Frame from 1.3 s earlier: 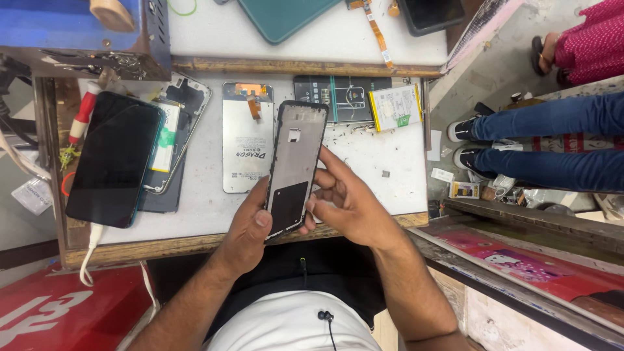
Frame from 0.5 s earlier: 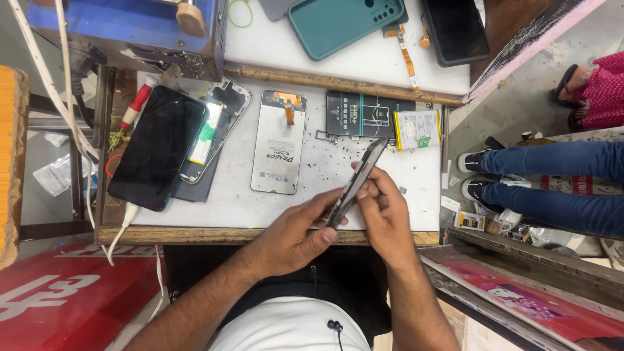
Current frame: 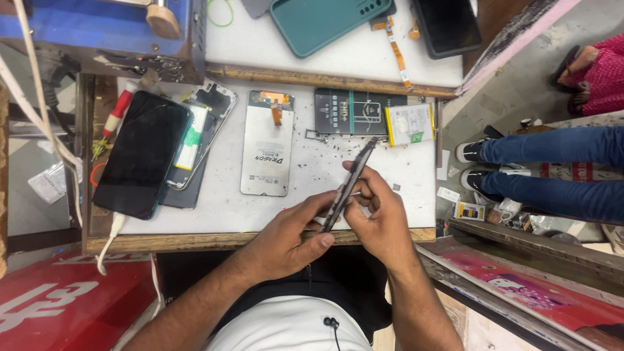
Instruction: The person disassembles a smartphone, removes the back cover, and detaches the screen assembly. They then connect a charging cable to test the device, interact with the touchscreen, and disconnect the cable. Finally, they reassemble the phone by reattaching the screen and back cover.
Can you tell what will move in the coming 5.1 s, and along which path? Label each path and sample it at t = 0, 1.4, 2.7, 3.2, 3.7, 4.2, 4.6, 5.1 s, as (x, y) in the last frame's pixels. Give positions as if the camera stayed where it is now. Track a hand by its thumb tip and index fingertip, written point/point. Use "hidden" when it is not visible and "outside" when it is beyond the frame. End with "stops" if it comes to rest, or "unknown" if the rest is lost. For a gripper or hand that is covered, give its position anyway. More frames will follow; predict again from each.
silver phone chassis with black patch: (349, 185) (345, 212) (342, 217) (341, 217) (327, 205) (331, 213) (323, 199) (331, 210)
left hand: (333, 238)/(339, 193) (156, 110)/(149, 91) (328, 173)/(326, 164) (340, 185)/(338, 182) (378, 245)/(371, 243) (319, 168)/(315, 165) (369, 241)/(366, 236) (320, 170)/(313, 168)
right hand: (346, 200)/(346, 164) (367, 234)/(372, 205) (364, 251)/(359, 237) (361, 249)/(358, 233) (351, 255)/(354, 236) (349, 246)/(346, 226) (349, 246)/(351, 217) (349, 244)/(350, 219)

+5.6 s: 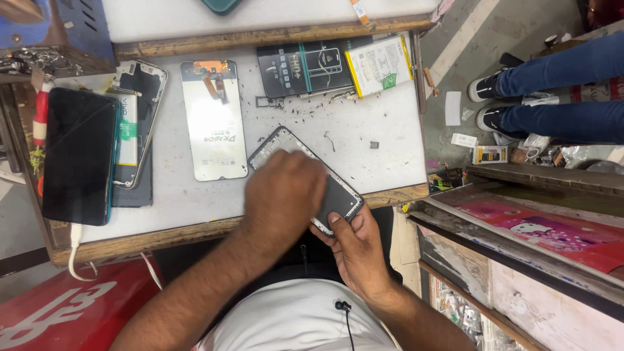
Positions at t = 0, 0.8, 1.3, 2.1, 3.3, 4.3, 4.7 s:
silver phone chassis with black patch: (324, 185) (309, 180) (310, 180) (322, 173) (305, 140) (312, 146) (262, 151)
left hand: (318, 173)/(310, 177) (282, 130)/(276, 131) (282, 134)/(279, 133) (204, 144)/(203, 133) (275, 132)/(274, 113) (287, 116)/(282, 106) (323, 158)/(317, 150)
right hand: (334, 215)/(330, 194) (334, 211)/(330, 195) (334, 212)/(331, 192) (353, 214)/(356, 177) (297, 166)/(295, 143) (291, 172)/(289, 148) (290, 186)/(292, 167)

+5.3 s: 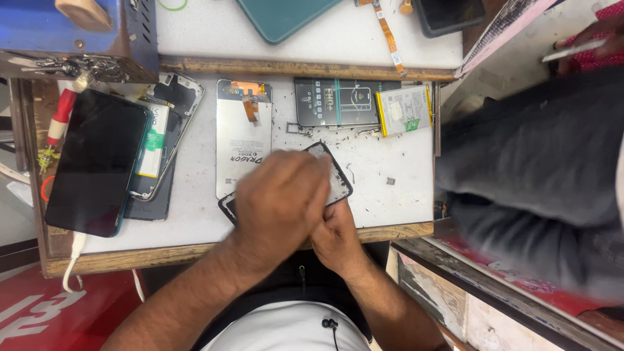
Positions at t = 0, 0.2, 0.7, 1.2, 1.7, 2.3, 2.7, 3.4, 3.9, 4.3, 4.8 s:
silver phone chassis with black patch: (333, 180) (273, 180) (271, 179) (330, 184) (325, 191) (320, 218) (314, 219) (313, 219) (313, 218) (316, 217) (313, 213)
left hand: (331, 168)/(326, 165) (347, 199)/(345, 190) (343, 193)/(342, 184) (310, 159)/(306, 153) (261, 187)/(245, 183) (279, 189)/(278, 179) (288, 173)/(283, 166) (289, 173)/(284, 165) (289, 171)/(284, 164) (301, 183)/(300, 175) (299, 181)/(298, 176)
right hand: (306, 208)/(314, 178) (307, 212)/(303, 200) (305, 216)/(310, 190) (305, 212)/(309, 182) (368, 199)/(354, 176) (347, 252)/(333, 226) (345, 245)/(321, 229) (342, 247)/(316, 232) (342, 245)/(318, 229) stops

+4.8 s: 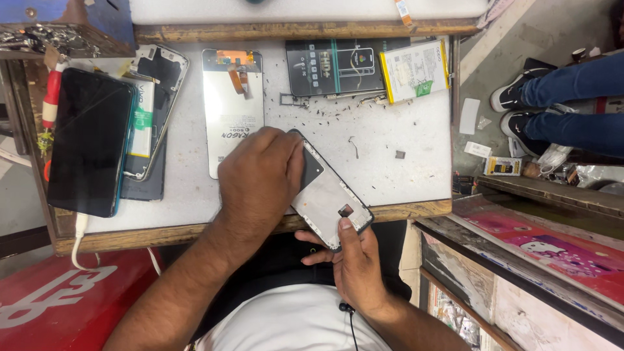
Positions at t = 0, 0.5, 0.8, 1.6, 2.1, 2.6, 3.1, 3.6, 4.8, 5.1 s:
silver phone chassis with black patch: (320, 189) (320, 189) (305, 178) (306, 178) (321, 186) (304, 245) (253, 197) (283, 169) (245, 155) (313, 179)
left hand: (300, 154)/(299, 150) (300, 155)/(298, 153) (366, 239)/(360, 231) (363, 237)/(360, 225) (119, 120)/(103, 111) (15, 80)/outside (260, 267)/(266, 134) (242, 223)/(299, 184) (216, 208)/(277, 141) (276, 254)/(304, 163)
right hand: (347, 220)/(323, 206) (340, 221)/(322, 205) (325, 242)/(328, 230) (318, 240)/(323, 227) (365, 228)/(338, 205) (364, 283)/(347, 228) (312, 217)/(272, 189) (322, 128)/(304, 91) (307, 193)/(297, 180) (312, 204)/(312, 194)

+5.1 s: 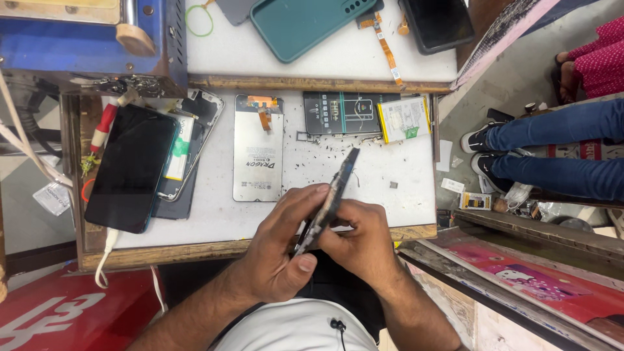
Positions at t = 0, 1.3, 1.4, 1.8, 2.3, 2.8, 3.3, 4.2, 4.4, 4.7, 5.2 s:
silver phone chassis with black patch: (327, 205) (264, 173) (261, 167) (325, 200) (265, 181) (288, 190) (264, 149) outside stops
smartphone in black case: (439, 21) (439, 21) (439, 21) (439, 21) (439, 21) (439, 21) (439, 21) (465, 21) (411, 143) (343, 164) (353, 169)
left hand: (307, 262)/(325, 190) (248, 223)/(287, 156) (242, 216)/(287, 155) (299, 253)/(323, 181) (253, 237)/(296, 170) (273, 254)/(303, 188) (266, 197)/(252, 126) (147, 160)/(132, 142) (305, 222)/(309, 182) (301, 192)/(320, 174) (311, 192)/(324, 176)
right hand: (320, 228)/(320, 219) (311, 214)/(303, 200) (315, 205)/(306, 199) (313, 217)/(316, 209) (310, 222)/(300, 210) (310, 206)/(311, 212) (409, 92)/(401, 82) (424, 70)/(493, 28) (381, 164)/(465, 103) (388, 158)/(358, 136) (386, 170)/(339, 154)

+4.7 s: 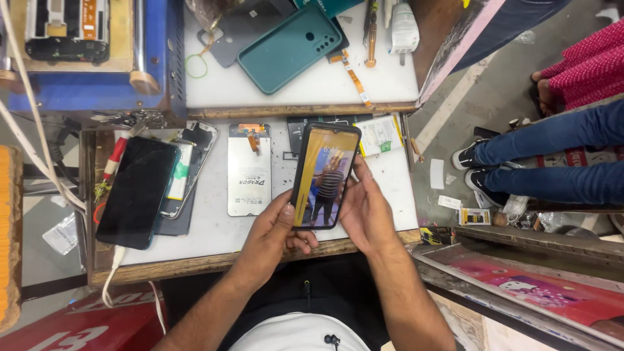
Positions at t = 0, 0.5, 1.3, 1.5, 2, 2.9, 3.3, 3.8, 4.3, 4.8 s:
smartphone in black case: (326, 176) (336, 181) (340, 187) (342, 188) (337, 188) (383, 180) (380, 45) (379, 38) stops
teal-edged phone with cracked black screen: (137, 192) (137, 192) (137, 192) (137, 192) (137, 192) (137, 192) (137, 192) (137, 192) (137, 192) (145, 177)
left hand: (290, 204)/(309, 189) (300, 205)/(313, 192) (309, 227)/(319, 201) (308, 227)/(317, 203) (296, 212)/(316, 202) (342, 194)/(362, 194) (365, 43)/(375, 59) (373, 57)/(365, 42) (139, 205)/(114, 178) (169, 219)/(124, 179)
right hand: (366, 169)/(340, 153) (366, 181)/(325, 170) (348, 201)/(357, 155) (353, 199)/(360, 156) (378, 181)/(356, 154) (421, 188)/(392, 149) (358, 201)/(355, 193) (350, 208)/(349, 202) (365, 206)/(356, 217) (363, 206)/(356, 203)

